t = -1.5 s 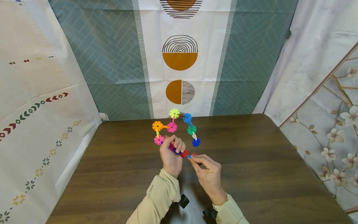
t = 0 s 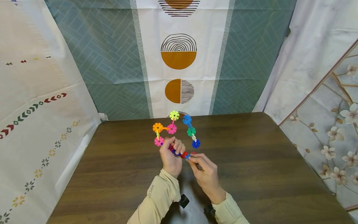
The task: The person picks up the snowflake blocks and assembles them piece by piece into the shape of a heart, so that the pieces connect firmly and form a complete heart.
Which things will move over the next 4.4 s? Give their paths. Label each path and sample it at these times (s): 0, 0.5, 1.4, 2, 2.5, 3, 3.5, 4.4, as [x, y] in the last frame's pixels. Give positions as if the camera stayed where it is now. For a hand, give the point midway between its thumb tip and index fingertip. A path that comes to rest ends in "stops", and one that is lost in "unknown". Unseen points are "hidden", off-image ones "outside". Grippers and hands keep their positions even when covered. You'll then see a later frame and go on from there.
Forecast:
multicolored snowflake block heart assembly: [176, 134] [172, 133] [174, 134] [168, 132] [168, 132] [172, 131] [174, 132] [175, 133]
light blue snowflake block: [188, 157] [185, 155] [185, 157] [181, 154] [181, 154] [183, 159] [184, 162] [188, 164]
red snowflake block: [194, 154] [194, 154] [195, 156] [192, 147] [193, 145] [193, 144] [190, 147] [191, 148]
left hand: [171, 143] [165, 140] [165, 140] [160, 139] [162, 138] [175, 134] [180, 136] [187, 140]
right hand: [186, 161] [194, 152] [192, 157] [191, 151] [192, 148] [191, 147] [188, 150] [190, 146]

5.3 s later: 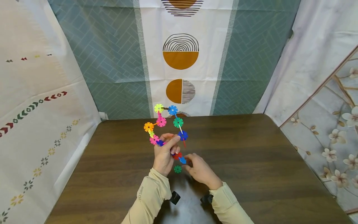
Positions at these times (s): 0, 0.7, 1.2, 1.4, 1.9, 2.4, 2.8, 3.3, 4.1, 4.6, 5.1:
multicolored snowflake block heart assembly: [166, 131] [167, 131] [165, 131] [166, 131] [165, 131] [167, 132] [168, 132] [169, 132] [169, 132] [173, 132] [170, 131]
red snowflake block: [185, 144] [184, 143] [182, 144] [183, 144] [183, 144] [185, 144] [186, 144] [186, 144] [186, 145] [193, 143] [190, 147]
green snowflake block: [178, 169] [180, 172] [193, 157] [194, 152] [186, 153] [187, 151] [187, 150] [188, 149] [187, 151] [193, 149] [191, 153]
left hand: [174, 137] [175, 137] [172, 138] [173, 138] [173, 138] [175, 138] [177, 135] [180, 137] [181, 138] [181, 137] [170, 130]
right hand: [182, 164] [178, 174] [190, 159] [191, 153] [187, 153] [187, 153] [187, 152] [188, 150] [186, 151] [193, 150] [190, 155]

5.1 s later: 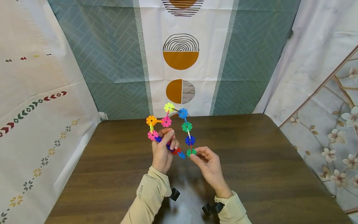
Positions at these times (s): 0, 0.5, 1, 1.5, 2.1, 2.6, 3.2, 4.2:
multicolored snowflake block heart assembly: [171, 131] [171, 131] [170, 131] [169, 131] [171, 132] [174, 133] [174, 133] [179, 132]
light blue snowflake block: [182, 155] [182, 154] [183, 154] [182, 153] [184, 152] [186, 153] [187, 152] [189, 154]
red snowflake block: [191, 147] [191, 149] [190, 149] [190, 148] [193, 148] [195, 148] [195, 148] [198, 149]
left hand: [170, 131] [168, 130] [167, 131] [166, 131] [169, 133] [172, 135] [172, 136] [178, 134]

